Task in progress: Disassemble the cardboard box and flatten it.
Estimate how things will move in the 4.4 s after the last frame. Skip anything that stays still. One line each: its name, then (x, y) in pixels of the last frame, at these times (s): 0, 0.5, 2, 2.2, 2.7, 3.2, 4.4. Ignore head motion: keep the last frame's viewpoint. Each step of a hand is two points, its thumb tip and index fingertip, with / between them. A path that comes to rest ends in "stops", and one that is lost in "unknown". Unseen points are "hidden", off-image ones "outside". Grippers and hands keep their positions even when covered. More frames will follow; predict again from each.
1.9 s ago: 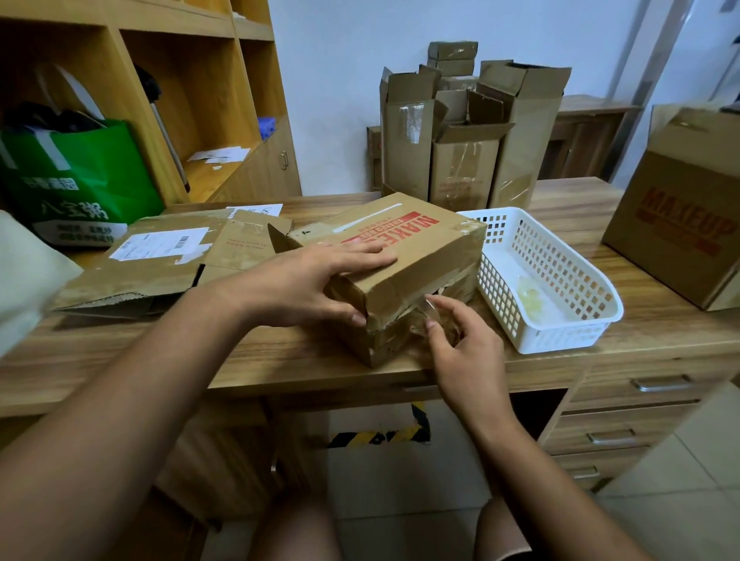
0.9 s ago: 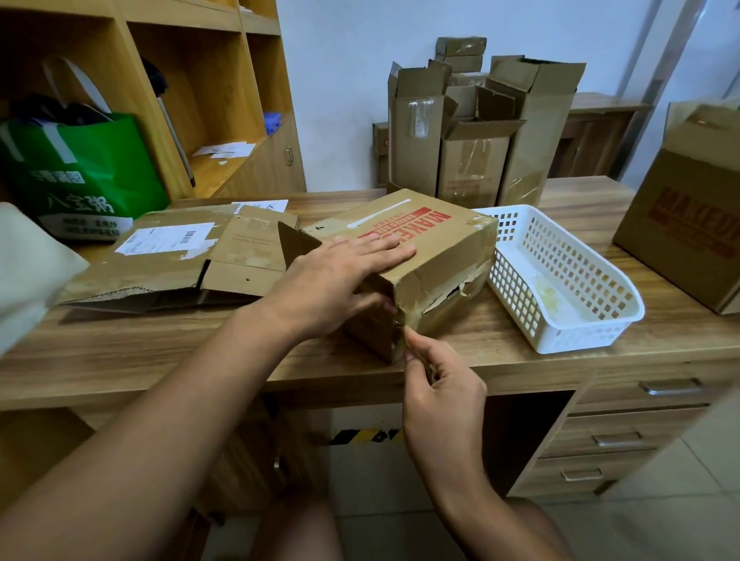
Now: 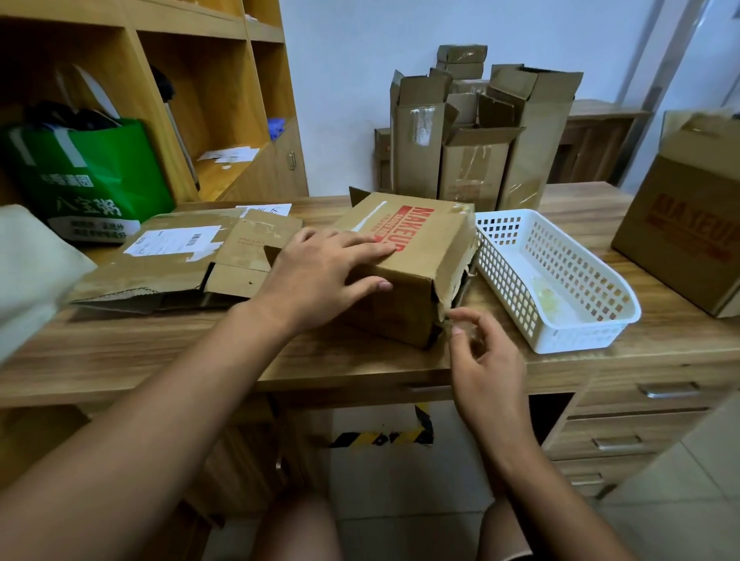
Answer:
small cardboard box with red MAKEUP print: (391, 260) (368, 264) (372, 261) (376, 261) (376, 258) (383, 264) (396, 260)
strip of clear yellowish packing tape: (460, 330) (475, 322) (547, 265) (567, 236) (553, 308) (555, 310) (550, 303)
left hand: (389, 279)/(393, 235) (415, 275)/(411, 239) (417, 278)/(408, 245) (417, 278)/(409, 243) (420, 281)/(411, 247) (416, 301)/(409, 257) (325, 283)/(351, 235)
right hand: (453, 327)/(445, 313) (472, 311)/(461, 291) (519, 260)/(535, 226) (568, 241)/(532, 217) (528, 295)/(527, 284) (528, 295)/(529, 275) (445, 300)/(432, 242)

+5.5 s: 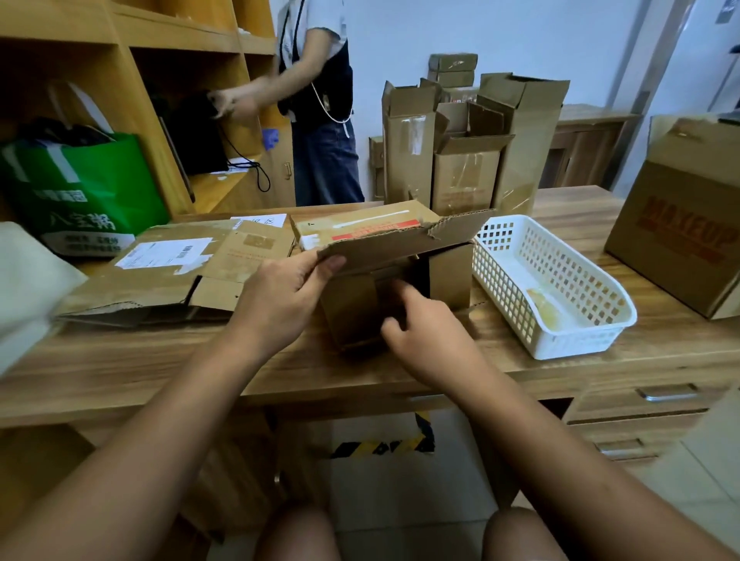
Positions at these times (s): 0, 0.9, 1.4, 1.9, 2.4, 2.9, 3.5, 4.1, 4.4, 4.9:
small cardboard box with red MAKEUP print: (384, 268) (372, 280) (371, 284) (347, 302) (356, 314) (364, 314) (251, 239) (191, 266) (203, 280) (199, 282)
left hand: (337, 253)/(341, 254) (328, 268)/(338, 247) (304, 272)/(313, 253) (265, 322)/(294, 329) (295, 333)/(289, 319) (297, 325)/(280, 289) (136, 247)/(128, 211) (98, 279)/(117, 263) (139, 282)/(142, 277) (159, 290)/(168, 273)
right hand: (385, 315)/(390, 275) (384, 320)/(390, 274) (459, 314)/(477, 275) (425, 266)/(416, 245) (398, 319)/(398, 305) (404, 320)/(445, 291) (315, 246)/(333, 220) (234, 257)/(243, 251) (244, 275)/(251, 274) (242, 278)/(255, 271)

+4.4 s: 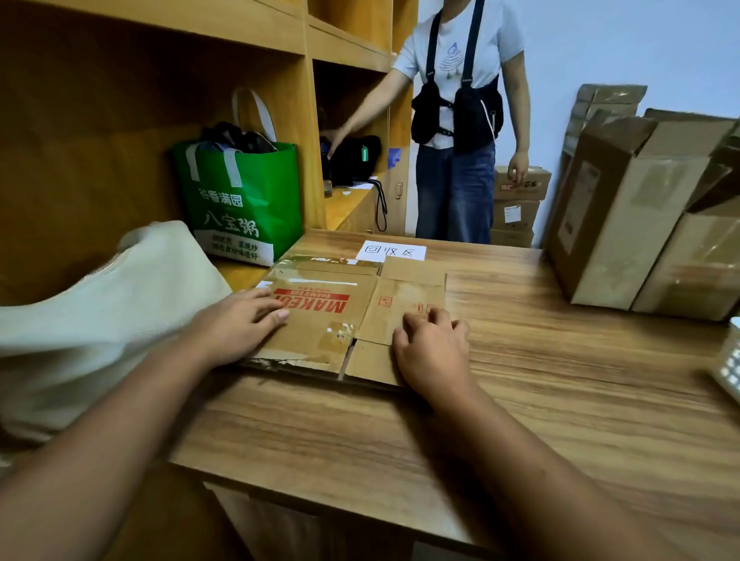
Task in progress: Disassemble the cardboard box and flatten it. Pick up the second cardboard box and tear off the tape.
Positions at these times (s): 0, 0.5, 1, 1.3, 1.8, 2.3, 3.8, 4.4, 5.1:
small cardboard box with red MAKEUP print: (341, 315) (337, 316) (336, 312) (338, 304) stops
tall cardboard box with white shipping label: (619, 214) (619, 214) (619, 214) (619, 214) (619, 214) (619, 214) (643, 324) (580, 437) (534, 392)
left hand: (286, 311)/(285, 301) (305, 325)/(313, 303) (317, 332)/(322, 310) (375, 325)/(386, 305) (575, 485)/(577, 445) (561, 493)/(563, 466) (653, 476)/(647, 385) (718, 527)/(709, 420) (621, 419)/(594, 383)
right hand: (400, 327)/(403, 324) (397, 330)/(407, 320) (402, 334)/(401, 318) (492, 348)/(482, 326) (676, 367)/(709, 331) (677, 169)/outside outside outside outside

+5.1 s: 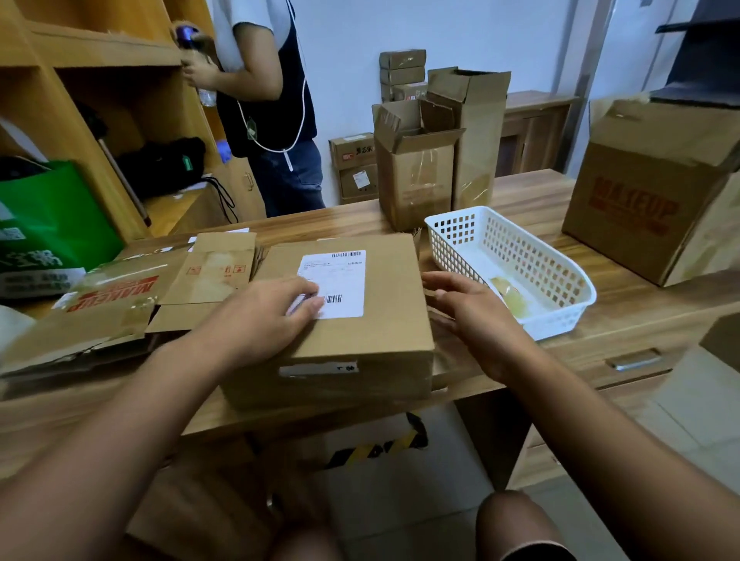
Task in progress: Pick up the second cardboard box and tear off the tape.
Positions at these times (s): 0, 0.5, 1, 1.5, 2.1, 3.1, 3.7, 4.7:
tall cardboard box with white shipping label: (335, 312) (338, 301) (338, 301) (339, 300) (338, 300) (337, 297) (335, 293) (333, 288)
strip of clear yellowish packing tape: hidden hidden (426, 305) (425, 304) (431, 331) (428, 354) (433, 345) (412, 348)
left hand: (320, 300)/(320, 285) (334, 300)/(343, 288) (325, 296)/(340, 285) (329, 294)/(342, 282) (328, 293)/(341, 283) (331, 285)/(339, 283) (381, 323)/(344, 275) (392, 311)/(343, 278)
right hand: (438, 294)/(419, 278) (448, 316)/(431, 298) (439, 305)/(432, 292) (427, 308)/(428, 296) (437, 336)/(432, 318) (431, 359)/(442, 363) (447, 345)/(457, 347) (395, 364)/(431, 363)

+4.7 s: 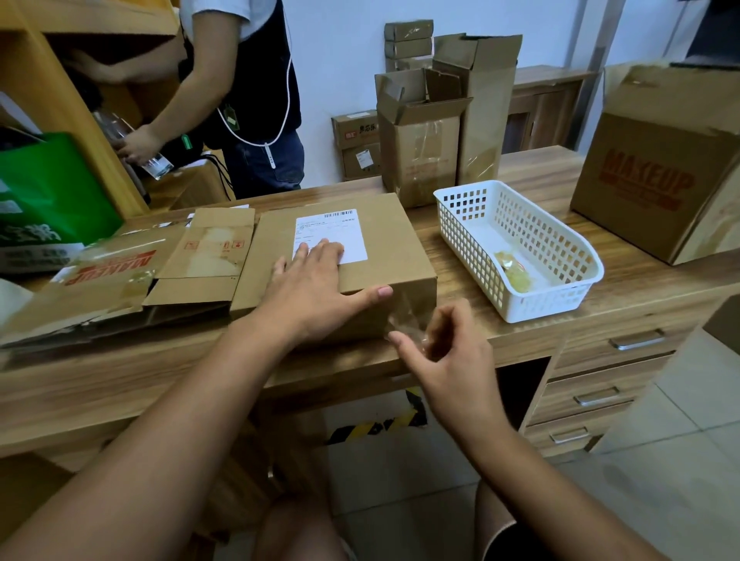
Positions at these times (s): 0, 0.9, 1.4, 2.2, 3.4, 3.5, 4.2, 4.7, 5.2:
strip of clear yellowish packing tape: (410, 322) (391, 320) (410, 311) (409, 301) (393, 320) (393, 316) (367, 316) (322, 361) (394, 313)
left hand: (391, 284)/(342, 252) (368, 285)/(345, 247) (369, 283)/(338, 257) (345, 286)/(336, 258) (342, 285)/(341, 270) (342, 285)/(341, 268) (341, 287)/(354, 260) (351, 286)/(360, 262) (318, 303)/(341, 278)
right hand: (393, 337)/(430, 337) (391, 337)/(395, 335) (396, 323)/(408, 309) (394, 309)/(412, 288) (390, 326)/(420, 293) (390, 322)/(403, 297) (370, 330)/(365, 324) (315, 392)/(309, 384) (384, 311)/(397, 303)

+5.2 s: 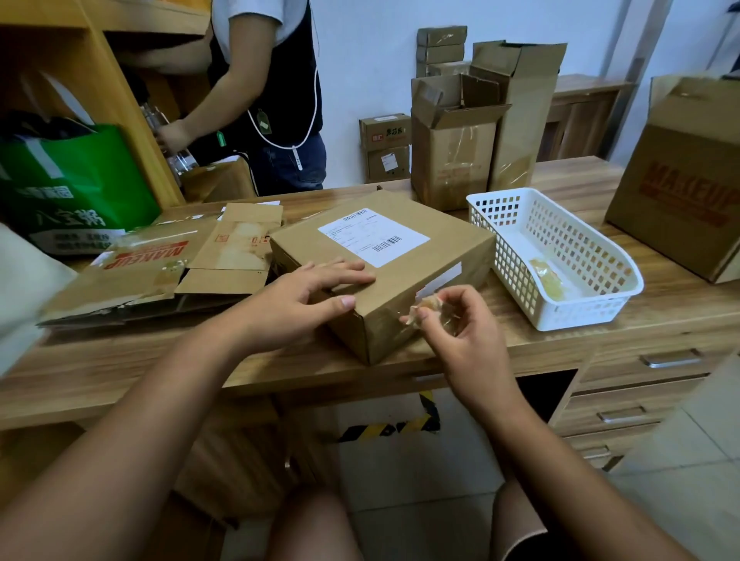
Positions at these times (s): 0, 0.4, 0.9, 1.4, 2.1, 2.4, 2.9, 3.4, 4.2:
tall cardboard box with white shipping label: (379, 263) (380, 261) (380, 261) (380, 263) (358, 273) (358, 272) (358, 271) (355, 273) (362, 272)
strip of clear yellowish packing tape: (428, 312) (443, 303) (447, 328) (423, 358) (504, 326) (486, 347) (407, 371) (448, 346) (414, 361)
left hand: (353, 298)/(377, 276) (374, 316)/(388, 270) (401, 304)/(402, 264) (411, 308)/(410, 270) (402, 296)/(418, 278) (398, 291)/(423, 270) (401, 291)/(423, 271) (390, 291)/(403, 273) (375, 292)/(388, 267)
right hand: (418, 311)/(431, 303) (423, 305)/(438, 275) (435, 334)/(434, 327) (405, 363)/(419, 336) (473, 313)/(471, 296) (464, 331)/(459, 316) (387, 362)/(389, 359) (417, 334)/(442, 333) (397, 355)/(401, 342)

